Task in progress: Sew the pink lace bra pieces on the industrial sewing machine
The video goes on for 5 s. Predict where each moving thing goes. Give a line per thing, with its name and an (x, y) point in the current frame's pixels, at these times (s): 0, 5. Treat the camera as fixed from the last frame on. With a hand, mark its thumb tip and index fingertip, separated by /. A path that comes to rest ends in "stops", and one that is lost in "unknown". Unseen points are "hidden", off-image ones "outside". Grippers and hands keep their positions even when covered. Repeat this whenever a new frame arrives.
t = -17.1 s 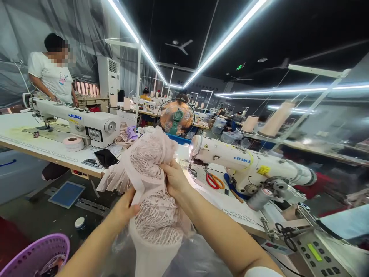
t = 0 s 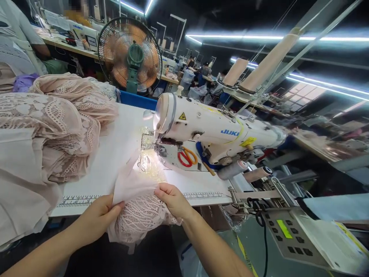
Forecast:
single pink lace bra piece: (140, 206) (148, 179)
left hand: (132, 204)/(128, 208) (160, 163)/(157, 166)
right hand: (152, 191)/(155, 199) (152, 194)/(138, 186)

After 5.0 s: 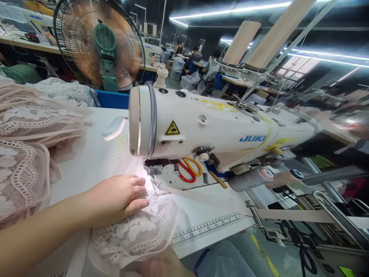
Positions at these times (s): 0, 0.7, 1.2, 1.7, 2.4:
single pink lace bra piece: (131, 229) (134, 221) (129, 217) (122, 210) (113, 199)
left hand: (148, 200)/(147, 197) (142, 201)/(146, 182) (141, 188)/(144, 173) unknown
right hand: (134, 274)/(120, 237) (122, 244)/(108, 231) unknown

